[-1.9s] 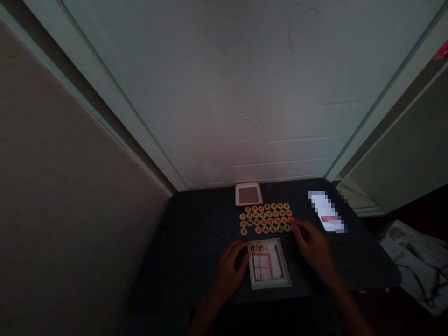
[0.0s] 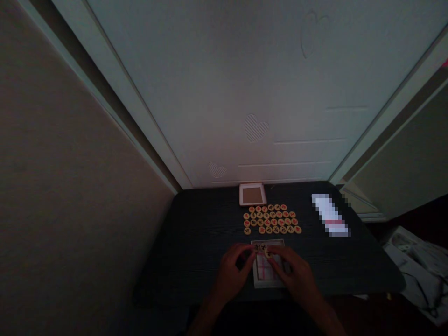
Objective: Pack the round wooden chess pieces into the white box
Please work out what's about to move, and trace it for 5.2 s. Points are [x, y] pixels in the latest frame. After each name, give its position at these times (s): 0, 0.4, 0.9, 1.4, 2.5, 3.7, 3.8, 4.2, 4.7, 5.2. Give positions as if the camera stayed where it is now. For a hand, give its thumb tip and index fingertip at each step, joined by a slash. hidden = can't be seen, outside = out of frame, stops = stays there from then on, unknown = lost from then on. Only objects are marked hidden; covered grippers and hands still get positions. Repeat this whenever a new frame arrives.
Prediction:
round wooden chess piece: [267, 251] [262, 258] [263, 260] [263, 261] [263, 258] [256, 256] stops
left hand: [254, 255]/[256, 250] [262, 263]/[264, 255] [262, 264]/[264, 257] [262, 268]/[264, 256] [255, 266]/[257, 260] [255, 263]/[256, 252] [255, 262]/[257, 253] [256, 263]/[262, 253] [258, 266]/[264, 253] [254, 259]/[256, 245]
right hand: [272, 263]/[268, 252] [269, 272]/[262, 259] [267, 270]/[264, 257] [268, 269]/[264, 256] [265, 262]/[260, 258] [263, 262]/[259, 257] [263, 262]/[258, 257] [272, 258]/[261, 253] [272, 260]/[261, 255] [274, 256]/[268, 253]

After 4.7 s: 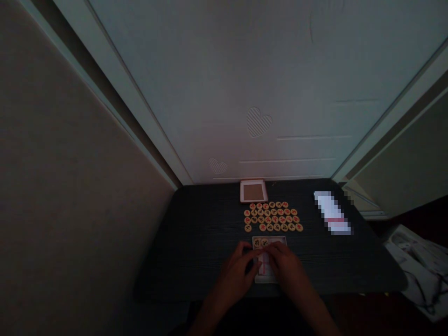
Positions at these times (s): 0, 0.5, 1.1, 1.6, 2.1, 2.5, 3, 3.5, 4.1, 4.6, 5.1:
round wooden chess piece: [254, 220] [254, 220] [254, 220] [254, 220] [254, 220] [254, 220] [254, 220] [254, 220] [255, 224] [255, 230] [250, 236]
left hand: [258, 263]/[265, 251] [255, 257]/[257, 242] [259, 249]/[257, 234] [258, 247]/[256, 235] [257, 245]/[256, 236] [260, 247]/[255, 236] [257, 246]/[254, 234] [246, 235]/[252, 224] [247, 239]/[256, 226] [245, 244]/[255, 232] [240, 251]/[251, 239]
right hand: [272, 257]/[262, 252] [275, 253]/[268, 250] [284, 249]/[286, 248] [279, 256]/[274, 251] [269, 258]/[263, 250] [278, 254]/[273, 248] [291, 253]/[287, 248] [292, 253]/[288, 248] [292, 253]/[287, 249] [287, 254]/[286, 249] [288, 255]/[288, 251]

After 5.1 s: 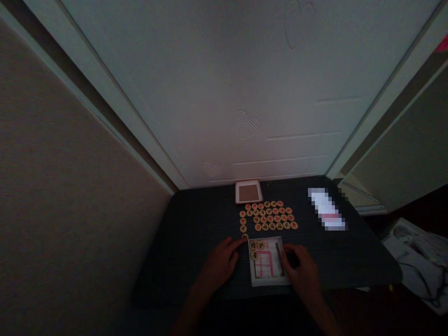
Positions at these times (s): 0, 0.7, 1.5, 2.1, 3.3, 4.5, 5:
round wooden chess piece: [245, 237] [240, 241] [249, 241] [253, 242] [265, 250] [257, 261] [256, 262]
left hand: [236, 252]/[247, 239] [241, 244]/[240, 237] [249, 246]/[251, 237] [253, 248]/[255, 239] [251, 265]/[255, 254] [252, 263]/[253, 248] [252, 264]/[253, 248]
right hand: [283, 254]/[283, 249] [284, 254]/[283, 249] [283, 254]/[283, 249] [282, 252]/[282, 248] [271, 251]/[267, 247] [259, 264]/[257, 264] [259, 263]/[257, 264]

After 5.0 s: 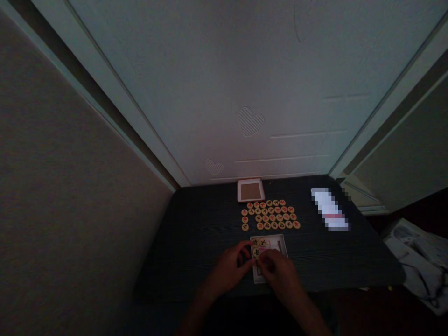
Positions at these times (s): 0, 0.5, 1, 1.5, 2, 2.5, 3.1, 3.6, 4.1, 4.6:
left hand: [254, 262]/[255, 246] [254, 261]/[255, 246] [254, 261]/[255, 246] [254, 261]/[256, 246] [254, 261]/[255, 246] [251, 255]/[254, 245] [252, 253]/[255, 247] [255, 228]/[260, 225] [263, 206]/[271, 205] [272, 196]/[273, 194]
right hand: [261, 262]/[259, 262] [261, 262]/[258, 262] [264, 260]/[258, 257] [264, 260]/[258, 258] [264, 262]/[258, 259] [291, 245]/[287, 242] [284, 248]/[285, 249] [287, 248]/[286, 248] [291, 247]/[289, 249] [292, 248]/[289, 250]

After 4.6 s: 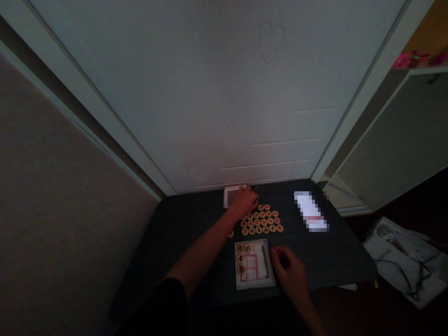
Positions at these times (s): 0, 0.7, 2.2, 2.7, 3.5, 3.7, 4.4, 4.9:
round wooden chess piece: [255, 203] [261, 198] [252, 254] [253, 256] [252, 256] [259, 252] stops
left hand: [257, 202]/[258, 200] [263, 202]/[264, 195] [253, 262]/[254, 250] [253, 263]/[254, 254] [252, 264]/[254, 253] [239, 255]/[243, 249] [236, 264]/[239, 264] [236, 263]/[239, 264]
right hand: [273, 252]/[272, 254] [273, 252]/[271, 254] [258, 253]/[258, 254] [253, 255]/[255, 255] [254, 256]/[255, 253] [262, 252]/[261, 249] [258, 256]/[255, 256] [263, 262]/[259, 257]

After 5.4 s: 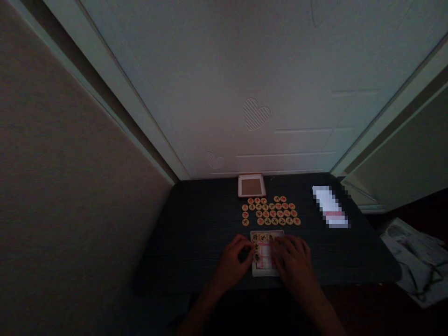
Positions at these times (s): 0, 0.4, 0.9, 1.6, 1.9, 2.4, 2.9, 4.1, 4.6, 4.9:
left hand: [253, 251]/[257, 250] [254, 250]/[256, 250] [254, 250]/[256, 250] [256, 256]/[255, 256] [256, 254]/[256, 257] [256, 255]/[255, 255] [255, 254]/[255, 255] [241, 232]/[242, 231] [242, 230]/[247, 226] [244, 226]/[246, 225]
right hand: [278, 253]/[270, 244] [278, 255]/[269, 247] [278, 255]/[269, 245] [283, 251]/[280, 245] [283, 250]/[280, 245] [284, 249]/[281, 244] [285, 249]/[282, 245] [290, 245]/[286, 243] stops

